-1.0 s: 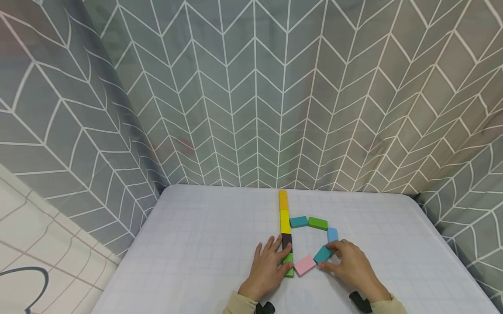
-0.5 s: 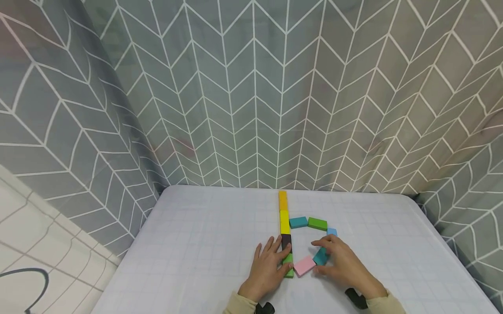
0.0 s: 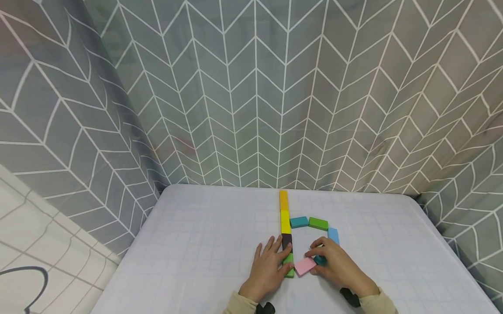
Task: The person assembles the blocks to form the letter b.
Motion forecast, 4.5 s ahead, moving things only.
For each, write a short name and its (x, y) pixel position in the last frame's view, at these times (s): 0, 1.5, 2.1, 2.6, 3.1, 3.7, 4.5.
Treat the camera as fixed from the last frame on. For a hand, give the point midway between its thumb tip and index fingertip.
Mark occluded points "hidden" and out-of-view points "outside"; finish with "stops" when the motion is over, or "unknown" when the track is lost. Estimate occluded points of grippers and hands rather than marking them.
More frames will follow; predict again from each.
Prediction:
right hand: (307, 268) (335, 240) (333, 244) (326, 241) (324, 249) (325, 249) unknown

